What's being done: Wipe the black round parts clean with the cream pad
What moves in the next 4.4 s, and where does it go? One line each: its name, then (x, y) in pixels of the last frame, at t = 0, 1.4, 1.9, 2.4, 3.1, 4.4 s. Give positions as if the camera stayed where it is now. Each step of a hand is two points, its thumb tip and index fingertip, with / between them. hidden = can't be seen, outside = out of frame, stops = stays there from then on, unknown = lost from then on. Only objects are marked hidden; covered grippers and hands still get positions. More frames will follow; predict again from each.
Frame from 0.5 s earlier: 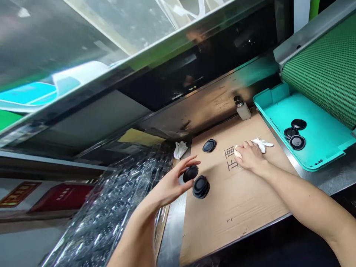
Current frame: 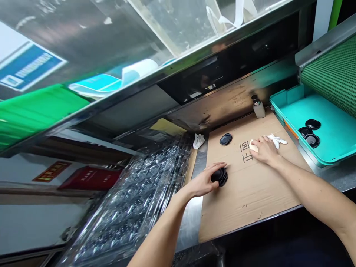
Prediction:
stack of black round parts: (220, 177) (220, 188) hidden hidden (277, 223) (278, 229)
orange-handled screwdriver: hidden outside outside outside (306, 258) (297, 260)
left hand: (216, 182)/(228, 164) (226, 191)/(228, 180) unknown
right hand: (252, 150)/(253, 145) (288, 218)/(285, 215) outside outside outside outside

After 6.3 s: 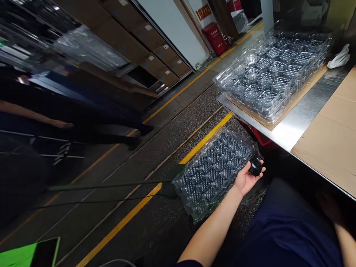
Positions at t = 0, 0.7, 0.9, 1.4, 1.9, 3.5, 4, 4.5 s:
stack of black round parts: (255, 166) (269, 178) (270, 174) (258, 173) (262, 175) (219, 134) (226, 139) (234, 147)
left hand: (252, 161)/(259, 160) (276, 186)/(272, 167) (276, 182)/(273, 167) (255, 163)/(266, 165) (257, 166)/(271, 168) (225, 137)/(218, 132) (231, 143)/(226, 137) (239, 152)/(234, 143)

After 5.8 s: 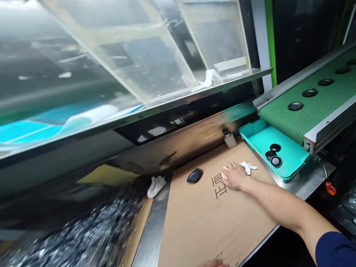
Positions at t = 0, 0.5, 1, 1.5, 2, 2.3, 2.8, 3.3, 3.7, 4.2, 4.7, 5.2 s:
black round part: (295, 106) (292, 110) (243, 144) (211, 181) (217, 182) (217, 180) (217, 181) (214, 182) (217, 180) (218, 183) stops
cream half-round pad: (225, 174) (223, 173) (221, 171) (219, 169) (209, 173) (213, 171) (213, 171) (217, 179) (216, 189) (221, 188) (219, 172) (217, 172)

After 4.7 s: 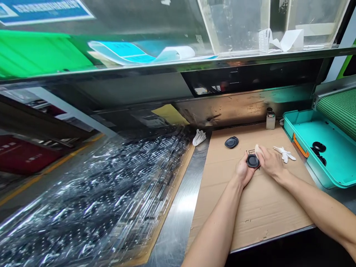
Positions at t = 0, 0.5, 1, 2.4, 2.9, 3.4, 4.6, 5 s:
cream half-round pad: (258, 151) (257, 150) (262, 149) (266, 153) (266, 153) (266, 152) (259, 159) (259, 159)
small white cloth: (285, 154) (285, 154) (285, 154) (285, 154) (285, 154) (285, 154) (273, 148) (269, 148)
left hand: (247, 152)/(256, 152) (248, 151)/(257, 151) (248, 152)/(258, 153) (263, 164)/(250, 151) (264, 163)/(251, 149) (239, 152)/(252, 151) (243, 153)/(250, 151) (239, 150)/(253, 156)
right hand: (258, 155)/(258, 148) (255, 155)/(256, 148) (259, 152)/(261, 146) (266, 151)/(267, 150) (266, 151)/(267, 149) (265, 149)/(265, 146) (270, 146)/(269, 148) (266, 147)/(264, 148)

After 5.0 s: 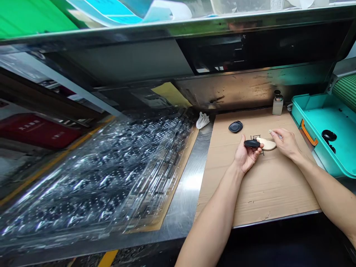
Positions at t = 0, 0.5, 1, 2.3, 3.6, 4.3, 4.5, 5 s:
black round part: (252, 144) (262, 151) (258, 146) (256, 145) (259, 149) (262, 152) stops
small white cloth: (275, 134) (270, 146) (279, 128) (279, 104) (266, 143) hidden hidden hidden
left hand: (243, 135)/(258, 141) (256, 136)/(267, 147) (256, 134)/(260, 140) (247, 131)/(260, 135) (252, 135)/(264, 149) (258, 136)/(266, 153) stops
right hand: (272, 132)/(269, 134) (265, 145)/(263, 148) (276, 125)/(276, 124) (275, 93)/(277, 96) (264, 144)/(263, 145) (265, 145)/(264, 147) stops

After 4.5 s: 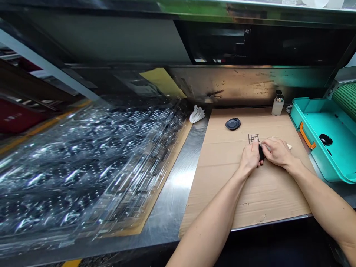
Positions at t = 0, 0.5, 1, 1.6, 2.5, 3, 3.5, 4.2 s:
black round part: (261, 153) (261, 154) (263, 153) (261, 154) (250, 146) (253, 149) (261, 153) (258, 151)
small white cloth: hidden hidden hidden hidden (271, 142) (266, 146) (264, 145) (267, 147)
left hand: (258, 137)/(264, 153) (258, 137)/(264, 154) (260, 141)/(264, 153) (258, 141)/(263, 155) (245, 141)/(255, 141) (248, 139)/(258, 143) (258, 138)/(263, 150) (254, 137)/(261, 149)
right hand: (263, 146)/(263, 149) (263, 146)/(263, 149) (264, 147)/(264, 149) (262, 146)/(261, 149) (267, 140)/(265, 141) (262, 143)/(258, 143) (262, 144)/(258, 145) (263, 147)/(260, 146)

